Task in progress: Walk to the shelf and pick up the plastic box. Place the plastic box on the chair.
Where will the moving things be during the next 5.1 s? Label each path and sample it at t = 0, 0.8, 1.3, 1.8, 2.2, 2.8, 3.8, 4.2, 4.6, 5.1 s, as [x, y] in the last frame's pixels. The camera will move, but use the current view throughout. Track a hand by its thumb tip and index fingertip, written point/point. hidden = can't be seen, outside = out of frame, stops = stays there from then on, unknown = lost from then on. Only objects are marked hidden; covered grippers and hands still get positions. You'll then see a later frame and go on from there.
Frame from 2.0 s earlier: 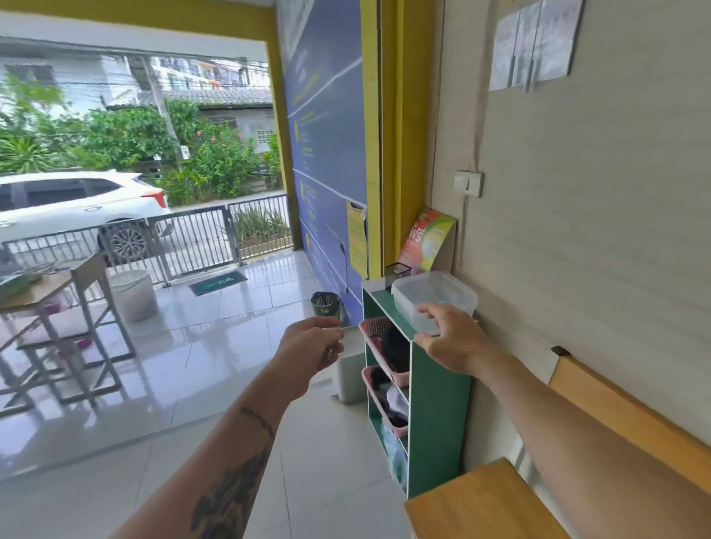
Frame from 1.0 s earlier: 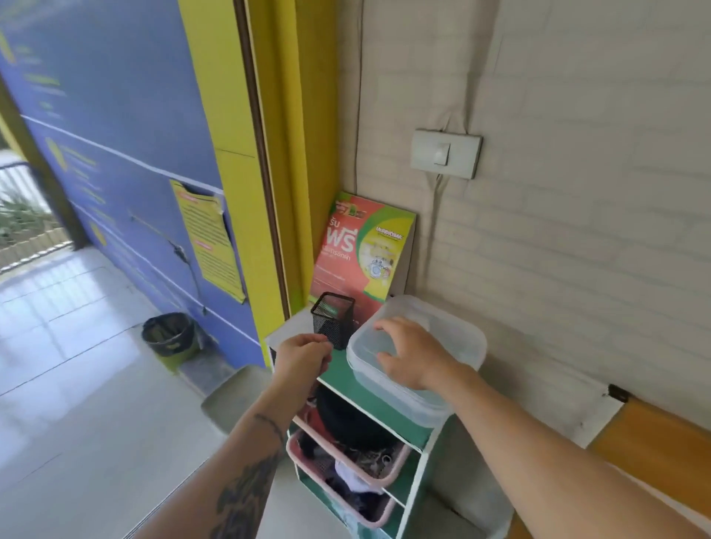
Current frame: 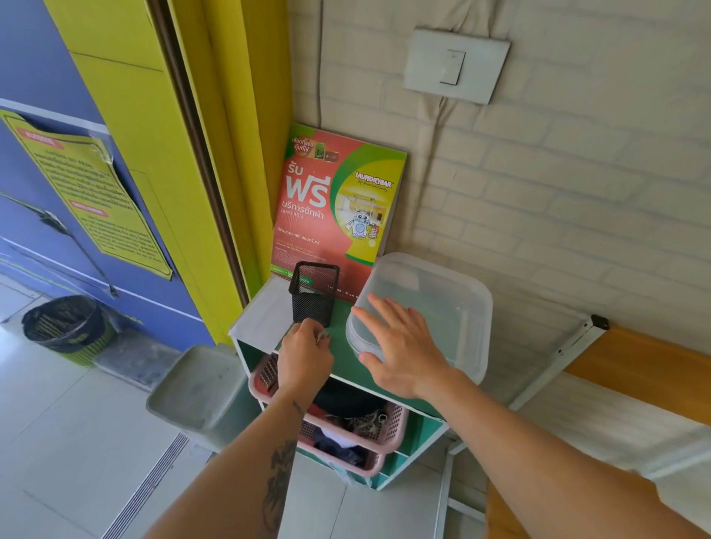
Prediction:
clear plastic box lid: [424, 317] [423, 313] [424, 313] [424, 311] [426, 304] [437, 299] [431, 310] [443, 295] [546, 357] [625, 498]
left hand: [320, 339]/[323, 332] [342, 344]/[348, 341] [350, 346]/[354, 338] [348, 344]/[352, 336] [346, 342]/[351, 335] [340, 344]/[347, 332] [373, 303]/[372, 291] [382, 305]/[401, 273] [493, 351]/[489, 328] [576, 498]/[572, 465]
right hand: [362, 351]/[357, 306] [363, 349]/[356, 302] [360, 349]/[360, 298] [363, 340]/[360, 298] [371, 325]/[370, 291] [391, 317]/[384, 289] [497, 313]/[493, 308] [509, 317]/[516, 290] [645, 400]/[654, 361] outside

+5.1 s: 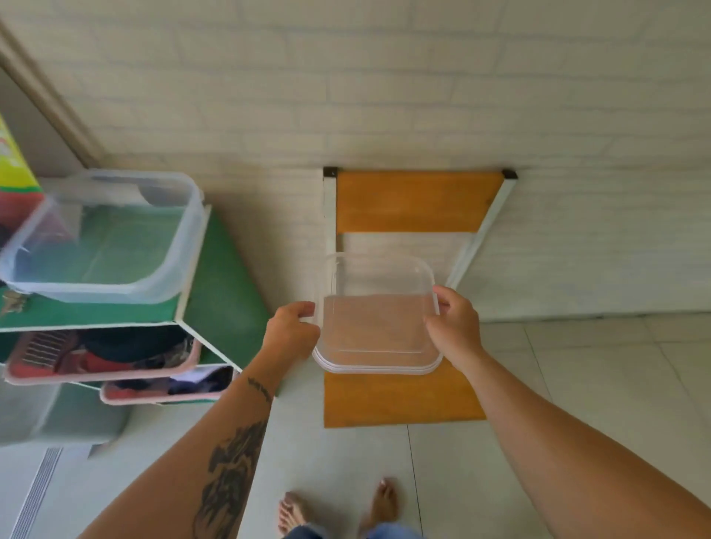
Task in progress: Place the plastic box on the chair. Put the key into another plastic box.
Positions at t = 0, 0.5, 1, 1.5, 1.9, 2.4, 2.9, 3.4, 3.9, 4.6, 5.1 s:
small metal keys on a ring: [13, 301] [13, 301] [13, 301] [13, 301] [13, 301] [13, 301] [13, 301] [28, 294] outside [67, 252] [116, 242]
clear plastic box lid: [378, 315] [378, 350] stops
left hand: [311, 333]/[317, 307] [333, 372]/[336, 348] [345, 372]/[344, 352] [328, 348]/[338, 335] [258, 305]/[273, 286] [38, 285]/[55, 259] outside [20, 301]/[10, 281] outside [52, 236]/[75, 222] [4, 226]/[29, 215]
right hand: [429, 317]/[426, 288] [416, 357]/[421, 332] [411, 360]/[411, 338] [403, 340]/[405, 321] [350, 288]/[345, 265] [204, 236]/[197, 213] [62, 277]/[67, 242] [104, 290]/[120, 298] [115, 288]/[121, 300] [117, 292]/[120, 297] [76, 275]/[91, 265]

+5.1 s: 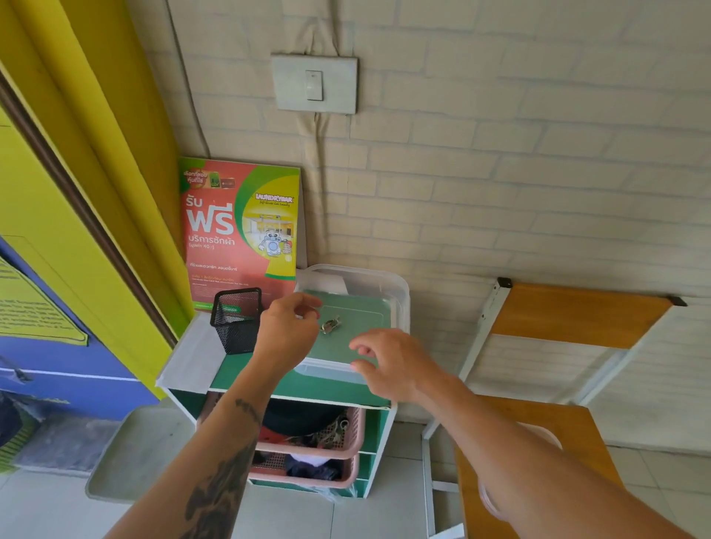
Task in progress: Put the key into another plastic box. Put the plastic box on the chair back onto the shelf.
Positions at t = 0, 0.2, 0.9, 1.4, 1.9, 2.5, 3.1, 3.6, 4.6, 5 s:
clear plastic box lid: [522, 467] [522, 467] [522, 467] [523, 470] [519, 471] [520, 476] [570, 389] [503, 311] [351, 311] [351, 314]
left hand: [309, 314]/[324, 306] [346, 318]/[362, 309] [507, 443]/[517, 438] [506, 476]/[492, 448] [503, 481]/[486, 449] [502, 478]/[496, 461] [523, 393]/[516, 358] [442, 328]/[437, 288] [297, 321]/[299, 292] [299, 326]/[297, 303]
right hand: [356, 360]/[354, 351] [407, 350]/[403, 333] [571, 483]/[573, 465] [563, 497]/[571, 483] [555, 500]/[568, 488] [561, 495]/[580, 496] [644, 425]/[654, 412] [575, 339]/[581, 321] [400, 334]/[401, 342] [396, 340]/[393, 342]

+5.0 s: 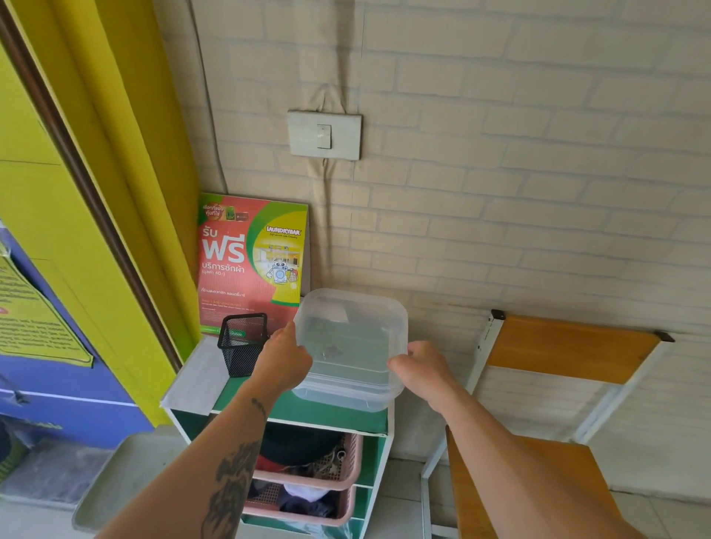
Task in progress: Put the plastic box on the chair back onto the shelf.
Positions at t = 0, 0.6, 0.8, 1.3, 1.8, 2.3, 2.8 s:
left hand: [301, 351]/[301, 328] [328, 330]/[317, 303] [329, 337]/[317, 310] [331, 340]/[318, 312] [340, 318]/[333, 289] [341, 322]/[333, 293] [345, 313]/[340, 287]
right hand: [394, 366]/[390, 368] [372, 341]/[387, 315] [366, 344]/[384, 319] [366, 345]/[385, 318] [363, 327]/[382, 299] [360, 328]/[382, 298] [381, 314]/[398, 288]

